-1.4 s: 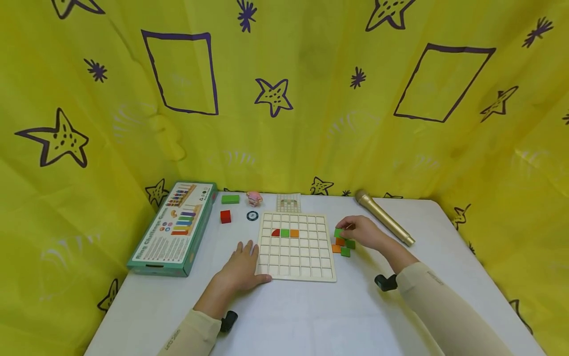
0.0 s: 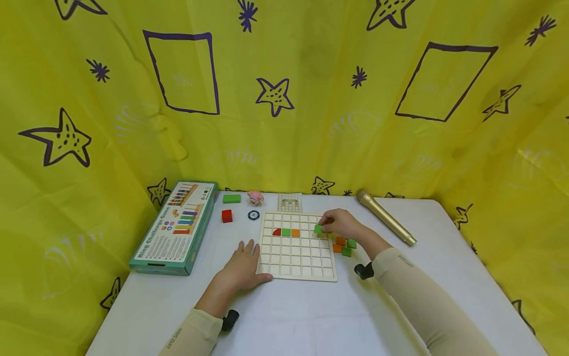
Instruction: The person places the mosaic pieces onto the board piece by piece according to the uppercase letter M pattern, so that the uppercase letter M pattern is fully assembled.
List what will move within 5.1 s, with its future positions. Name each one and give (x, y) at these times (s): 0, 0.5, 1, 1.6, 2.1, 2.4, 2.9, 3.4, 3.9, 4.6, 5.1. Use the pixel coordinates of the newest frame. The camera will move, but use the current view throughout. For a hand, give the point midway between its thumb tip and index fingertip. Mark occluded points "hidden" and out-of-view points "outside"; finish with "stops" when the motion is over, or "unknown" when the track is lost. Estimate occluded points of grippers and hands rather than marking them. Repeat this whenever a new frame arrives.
green square mosaic tile: (318, 229) (311, 229) (308, 232) stops
right hand: (324, 228) (317, 229) (313, 230) (311, 231) (309, 234) (308, 236) (308, 238) (315, 232) (329, 226) (347, 222) (358, 227)

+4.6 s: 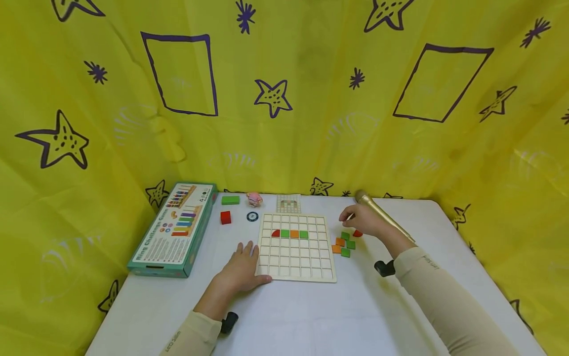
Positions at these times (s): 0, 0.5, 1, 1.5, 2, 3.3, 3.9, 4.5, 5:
red quarter-circle mosaic tile: (357, 233) (357, 233) (357, 234) (358, 232) (358, 226) (337, 224) (323, 225) (315, 230) (312, 235)
right hand: (346, 223) (357, 227) (359, 233) (361, 237) (361, 230) (341, 225) (328, 226) (320, 231) (317, 234)

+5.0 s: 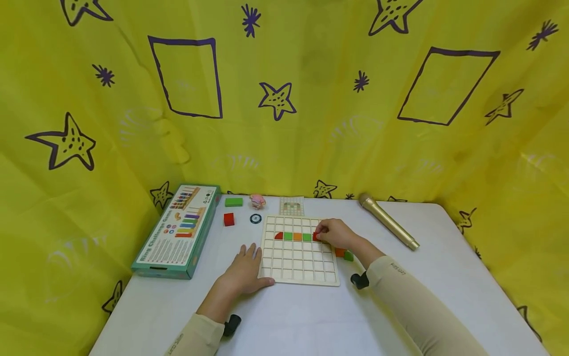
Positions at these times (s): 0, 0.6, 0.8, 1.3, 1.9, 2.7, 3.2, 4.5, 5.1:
right hand: (320, 236) (320, 238) (321, 238) (320, 239) (324, 238) (343, 246) (352, 253) stops

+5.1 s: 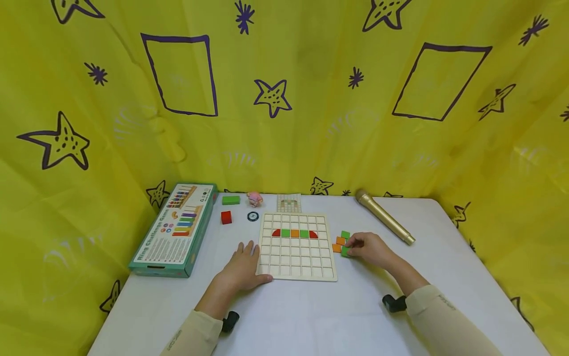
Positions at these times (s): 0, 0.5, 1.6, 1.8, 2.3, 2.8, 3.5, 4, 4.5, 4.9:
green square mosaic tile: (344, 251) (335, 241) (310, 234) (304, 233) (295, 233) (284, 237) (276, 240) stops
right hand: (351, 251) (341, 241) (316, 233) (311, 232) (299, 231) (288, 234) (281, 238) stops

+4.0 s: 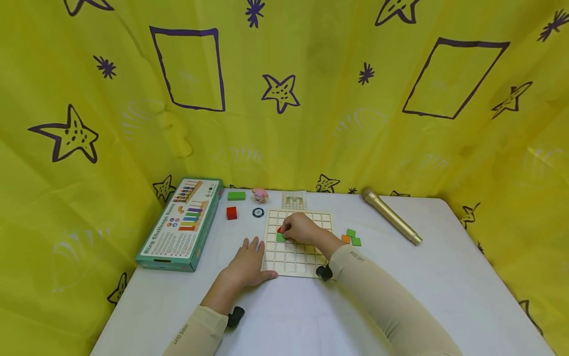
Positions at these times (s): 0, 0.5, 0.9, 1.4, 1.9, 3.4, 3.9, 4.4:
right hand: (286, 237) (285, 238) (286, 239) (290, 234) (302, 230) (363, 242) stops

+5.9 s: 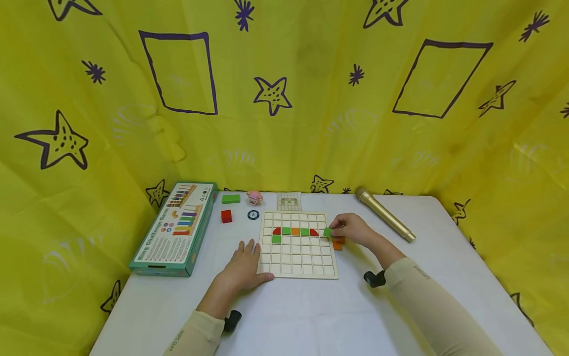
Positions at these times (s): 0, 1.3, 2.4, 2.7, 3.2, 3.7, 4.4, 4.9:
green square mosaic tile: (328, 232) (302, 236) (295, 240) stops
right hand: (335, 232) (308, 235) (301, 239) (301, 240) (301, 240) (301, 241) (302, 239) (316, 232)

